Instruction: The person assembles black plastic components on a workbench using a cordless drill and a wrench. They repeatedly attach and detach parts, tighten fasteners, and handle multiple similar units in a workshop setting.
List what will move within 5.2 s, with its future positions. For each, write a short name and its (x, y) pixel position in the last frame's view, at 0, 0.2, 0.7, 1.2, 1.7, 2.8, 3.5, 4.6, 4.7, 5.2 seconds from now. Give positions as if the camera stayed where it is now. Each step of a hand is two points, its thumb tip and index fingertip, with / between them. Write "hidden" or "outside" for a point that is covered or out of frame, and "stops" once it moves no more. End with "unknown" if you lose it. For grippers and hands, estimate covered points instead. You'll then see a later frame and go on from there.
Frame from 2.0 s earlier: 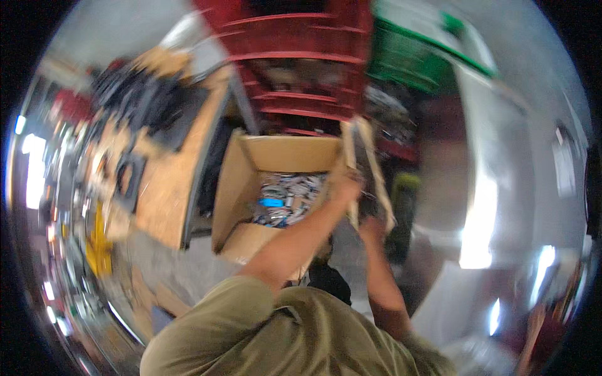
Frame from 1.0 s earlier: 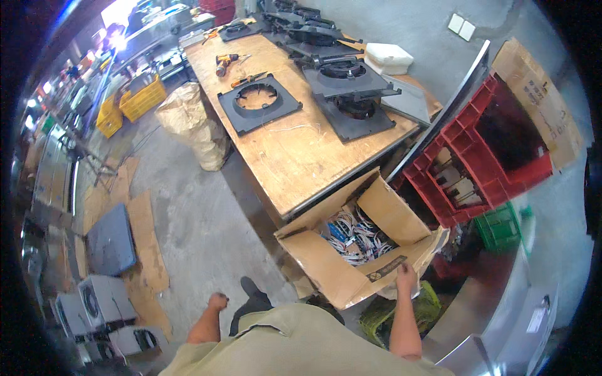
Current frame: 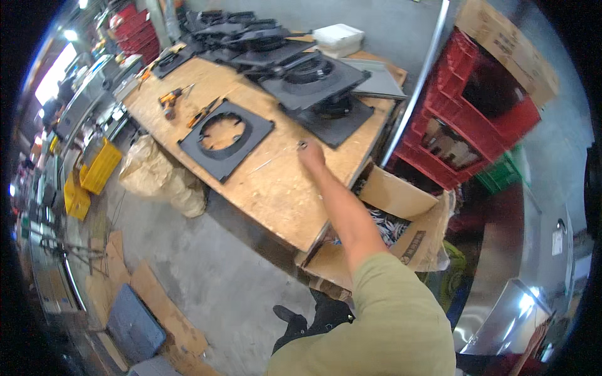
small tan parts bag: (445, 230) (445, 230) (453, 234) (449, 230) (442, 230) (444, 208) hidden hidden hidden hidden
igniter with white wire: (287, 152) (381, 186) (434, 263) (431, 255) (431, 252) hidden hidden hidden hidden hidden
left hand: (247, 364)/(248, 364) (220, 318)/(218, 314) (250, 291)/(249, 285) (237, 313)/(237, 313) (239, 314)/(240, 313) (236, 318)/(233, 316) (162, 240)/(162, 238) (191, 195)/(192, 197) (189, 195)/(190, 196) (187, 216)/(187, 217)
right hand: (300, 143)/(304, 142) (393, 194)/(394, 191) (445, 265)/(440, 265) (440, 255)/(435, 259) (441, 244)/(438, 247) (425, 219)/(433, 217) (256, 158)/(270, 143) (172, 149)/(182, 131) (170, 149)/(180, 130) (170, 151)/(177, 130)

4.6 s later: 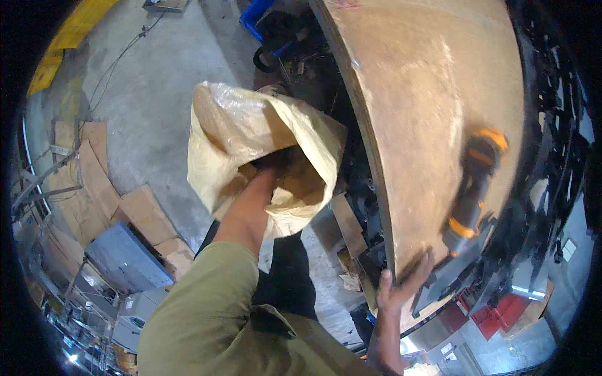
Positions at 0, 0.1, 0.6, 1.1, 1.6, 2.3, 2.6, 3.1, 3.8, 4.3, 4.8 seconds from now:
black square stove pan support: (456, 268) (456, 268) (456, 268) (456, 268) (456, 268) (456, 268) (456, 268) (450, 258) outside hidden hidden
black ring gas burner: hidden hidden hidden hidden (249, 160) (151, 202) (185, 229) (159, 196) (99, 175) (110, 172) (119, 216)
left hand: (281, 166)/(277, 160) (273, 154)/(269, 148) (253, 179)/(248, 174) (265, 176)/(261, 169) (230, 176)/(229, 160) (157, 198)/(158, 197) (188, 235)/(186, 237) (163, 204)/(159, 205) (102, 180)/(102, 181) (107, 182)/(107, 180) (117, 206)/(121, 211)
right hand: (388, 272)/(424, 257) (387, 274)/(426, 259) (386, 280)/(426, 267) (377, 268)/(413, 257) (426, 266)/(446, 265) (445, 222)/(458, 212) (437, 216)/(446, 208) (445, 242)/(461, 235) outside/(471, 370) outside/(490, 267) unknown

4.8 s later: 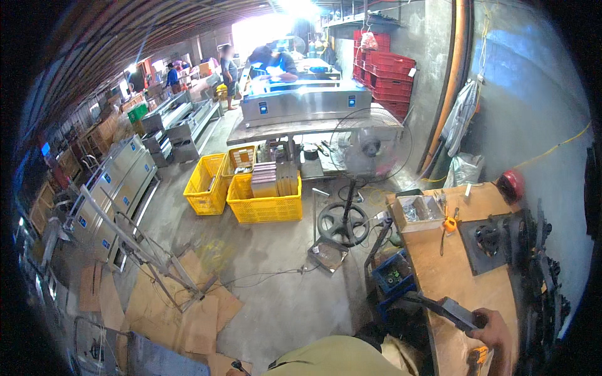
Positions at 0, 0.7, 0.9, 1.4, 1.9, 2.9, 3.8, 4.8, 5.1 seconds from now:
black square stove pan support: (444, 311) (507, 251) (517, 253) (516, 273) (521, 269) (530, 255) (478, 277) (467, 276) (463, 276)
black ring gas burner: (240, 368) (398, 250) (432, 251) (428, 267) (434, 261) (452, 266) (452, 287) (451, 282) (448, 282)
left hand: (247, 363)/(242, 366) (390, 246)/(385, 241) (425, 242)/(426, 237) (431, 255)/(428, 256) (438, 262)/(429, 252) (452, 247)/(460, 262) (450, 255)/(447, 267) (435, 263)/(439, 263) (430, 264)/(431, 266)
right hand: (468, 336)/(473, 319) (495, 309)/(489, 287) (492, 309)/(500, 289) (491, 316)/(501, 304) (491, 310)/(506, 309) (512, 287)/(501, 287) (454, 265)/(453, 270) (453, 310)/(463, 309) (454, 309)/(463, 307)

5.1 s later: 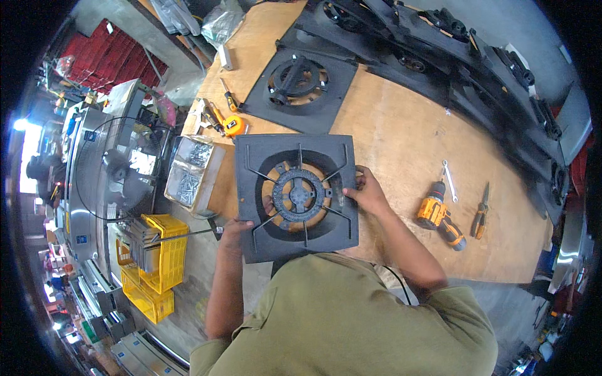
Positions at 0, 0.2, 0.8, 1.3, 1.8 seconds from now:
black square stove pan support: (296, 196) (298, 194) (306, 188) (324, 180) (329, 180)
black ring gas burner: (298, 195) (299, 194) (307, 189) (325, 181) (327, 182)
left hand: (250, 224)/(261, 203) (247, 218)/(263, 199) (255, 202)/(275, 181) (274, 182)/(294, 167) (283, 169)/(285, 161)
right hand: (346, 192)/(355, 170) (343, 190)/(347, 173) (349, 192)/(354, 176) (366, 194)/(372, 179) (385, 186)/(393, 173)

